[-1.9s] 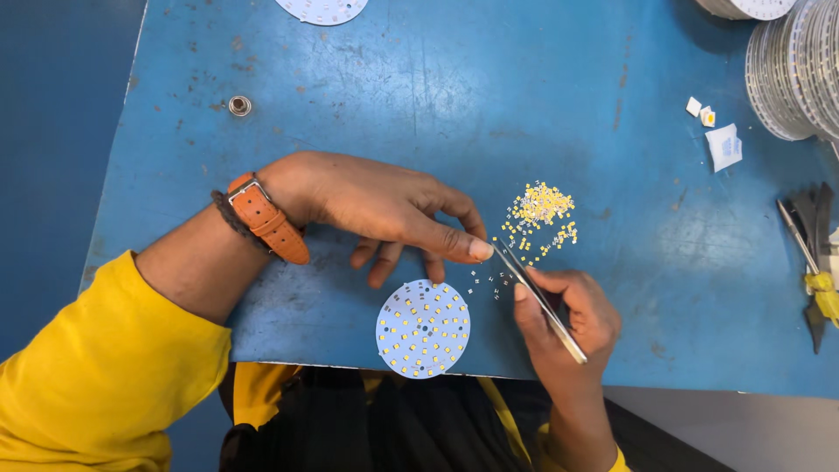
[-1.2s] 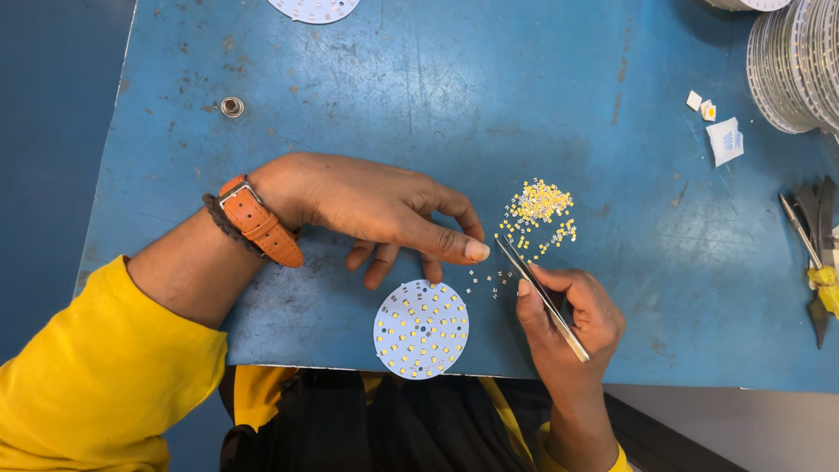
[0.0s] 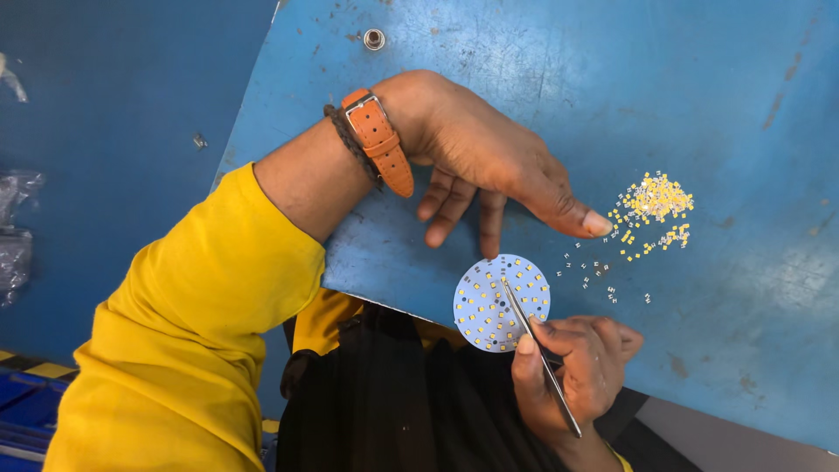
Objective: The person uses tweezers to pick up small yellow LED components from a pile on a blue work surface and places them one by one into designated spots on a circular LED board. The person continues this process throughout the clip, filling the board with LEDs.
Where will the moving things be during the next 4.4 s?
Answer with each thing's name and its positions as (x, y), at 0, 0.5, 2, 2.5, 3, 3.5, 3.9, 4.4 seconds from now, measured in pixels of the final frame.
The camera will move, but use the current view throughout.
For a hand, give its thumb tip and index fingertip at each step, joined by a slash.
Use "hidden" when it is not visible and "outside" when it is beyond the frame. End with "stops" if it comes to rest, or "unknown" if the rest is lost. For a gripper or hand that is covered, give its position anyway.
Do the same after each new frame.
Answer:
metal tweezers: (541, 358) (539, 353) (576, 371) (648, 335) (649, 330) (530, 342) (522, 341) (645, 342)
left hand: (591, 228)/(554, 218) (599, 226)/(564, 213) (576, 231)/(541, 203) (577, 237)/(550, 204) (575, 233)/(550, 207) (582, 233)/(545, 218) (573, 232)/(540, 215) (568, 231)/(551, 204)
right hand: (519, 334)/(539, 331) (515, 330)/(538, 331) (547, 333)/(568, 330) (633, 309)/(651, 305) (633, 303)/(649, 301) (510, 316)/(530, 317) (503, 315)/(522, 316) (632, 320)/(650, 317)

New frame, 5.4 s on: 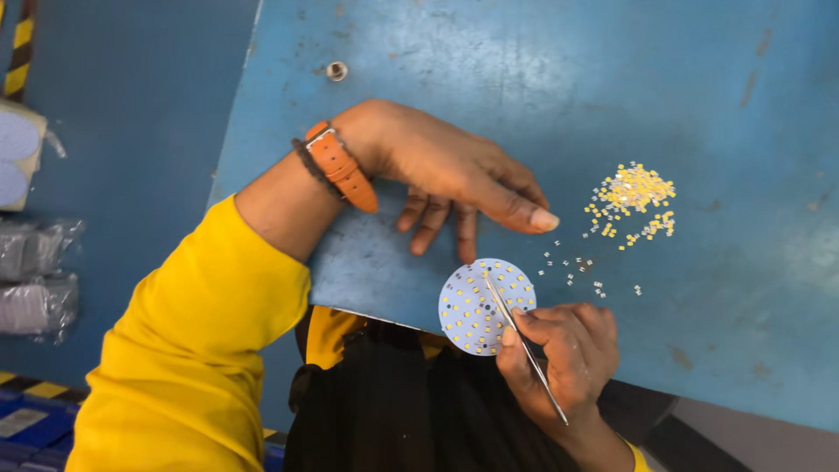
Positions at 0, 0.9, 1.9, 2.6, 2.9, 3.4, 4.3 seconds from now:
metal tweezers: (526, 349) (545, 336) (609, 324) (640, 305) (636, 309) (638, 319) (591, 324)
right hand: (507, 329)/(525, 324) (521, 313)/(538, 309) (589, 299)/(605, 291) (614, 285)/(633, 277) (613, 289)/(630, 279) (616, 296)/(628, 284) (571, 303)/(585, 294)

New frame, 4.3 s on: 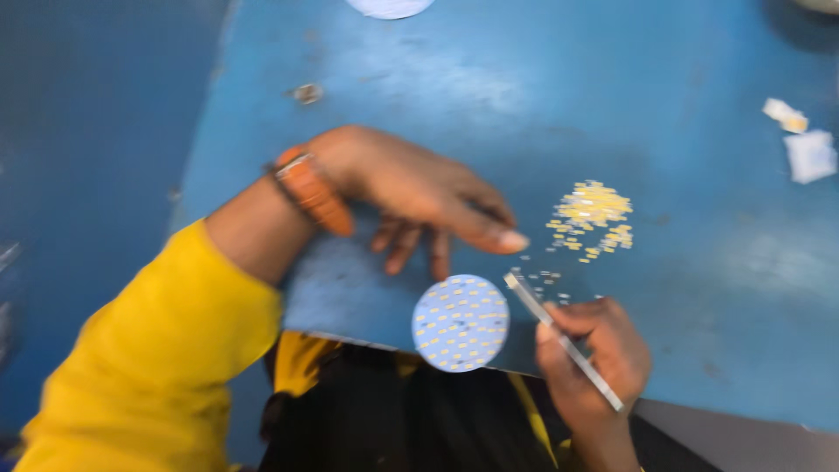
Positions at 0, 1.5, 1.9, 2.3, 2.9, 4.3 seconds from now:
metal tweezers: (565, 341) (525, 345) (625, 290) (610, 333) (550, 324) (513, 329)
round white board with yellow LEDs: (460, 323) (460, 323) (460, 323) (460, 323) (448, 272) (446, 266)
left hand: (515, 246)/(501, 229) (524, 228)/(519, 222) (364, 130)/(368, 183) (439, 348)/(459, 337) (385, 290)/(411, 251) (393, 290)/(409, 249)
right hand: (546, 320)/(558, 311) (484, 336)/(503, 313) (621, 288)/(620, 275) (588, 324)/(596, 310) (525, 307)/(529, 299) (489, 313)/(503, 305)

